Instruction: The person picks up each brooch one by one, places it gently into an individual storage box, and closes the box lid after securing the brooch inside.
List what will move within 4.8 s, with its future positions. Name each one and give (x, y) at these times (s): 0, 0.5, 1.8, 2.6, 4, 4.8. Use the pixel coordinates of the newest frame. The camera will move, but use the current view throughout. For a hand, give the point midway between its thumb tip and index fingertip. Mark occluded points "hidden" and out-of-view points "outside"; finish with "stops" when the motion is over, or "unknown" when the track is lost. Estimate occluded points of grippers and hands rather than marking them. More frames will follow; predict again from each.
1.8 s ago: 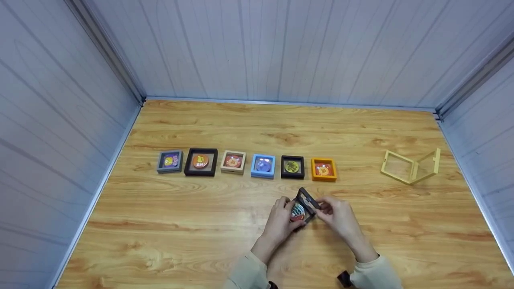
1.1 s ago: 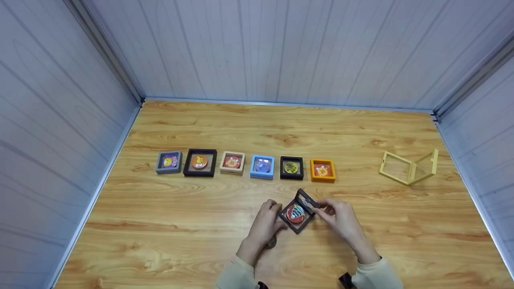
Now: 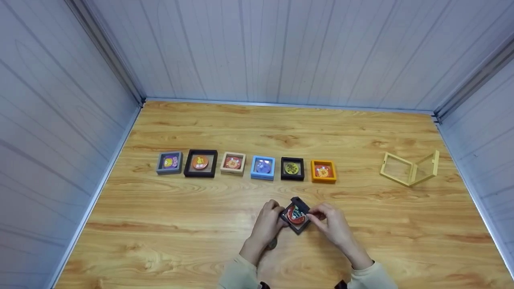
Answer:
black hinged display box: (297, 215) (297, 215) (298, 214) (307, 214) (348, 203) (354, 187)
round red and teal brooch: (296, 215) (296, 215) (296, 215) (306, 214) (348, 203) (354, 187)
left hand: (284, 216) (283, 216) (284, 217) (268, 221) (269, 240) (267, 233)
right hand: (305, 214) (299, 221) (294, 228) (306, 226) (353, 212) (360, 195)

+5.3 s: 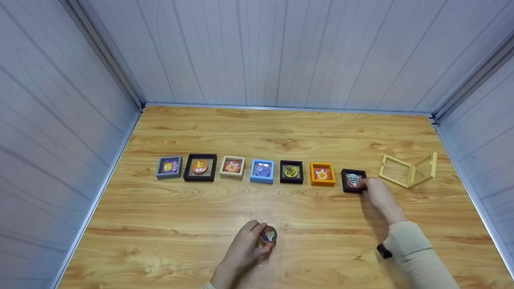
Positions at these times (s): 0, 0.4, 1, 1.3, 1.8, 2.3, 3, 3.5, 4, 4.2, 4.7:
pale yellow hinged display box: (408, 171) (408, 171) (408, 171) (408, 171) (408, 171) (410, 171) (408, 180) (402, 196) (388, 207) (382, 211) (361, 215)
right hand: (359, 188) (357, 183) (369, 174) (389, 167) (423, 162) (431, 170) (429, 181) (425, 197) (411, 208) (405, 210) (383, 212)

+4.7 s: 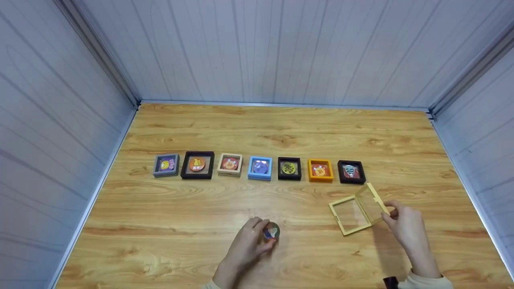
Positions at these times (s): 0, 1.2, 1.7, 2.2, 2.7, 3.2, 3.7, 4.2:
round dark multicolored brooch: (271, 231) (278, 228) (286, 223) (291, 220) (294, 217) stops
pale yellow hinged display box: (359, 210) (312, 213) (305, 212) (303, 212) stops
left hand: (270, 230) (277, 227) (285, 222) (291, 218) (293, 217) (293, 217) (292, 215) (279, 217)
right hand: (381, 207) (331, 202) (320, 200) stops

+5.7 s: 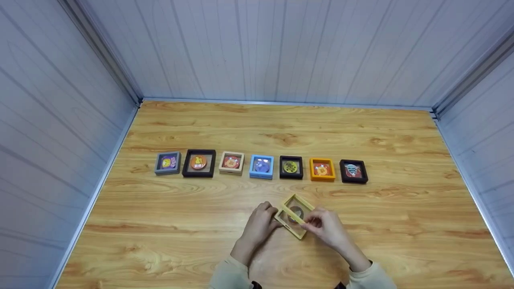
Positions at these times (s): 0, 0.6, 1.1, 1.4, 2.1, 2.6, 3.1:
round dark multicolored brooch: (296, 214) (296, 214) (296, 214) (300, 214) (319, 213) (349, 211) (380, 205)
pale yellow hinged display box: (296, 215) (296, 214) (297, 215) (300, 214) (320, 213) (351, 212) (382, 205)
left hand: (278, 217) (278, 217) (278, 217) (277, 216) (265, 214) (258, 215) (252, 215)
right hand: (300, 224) (295, 232) (294, 232) (301, 231) (327, 228) (359, 226) (391, 221)

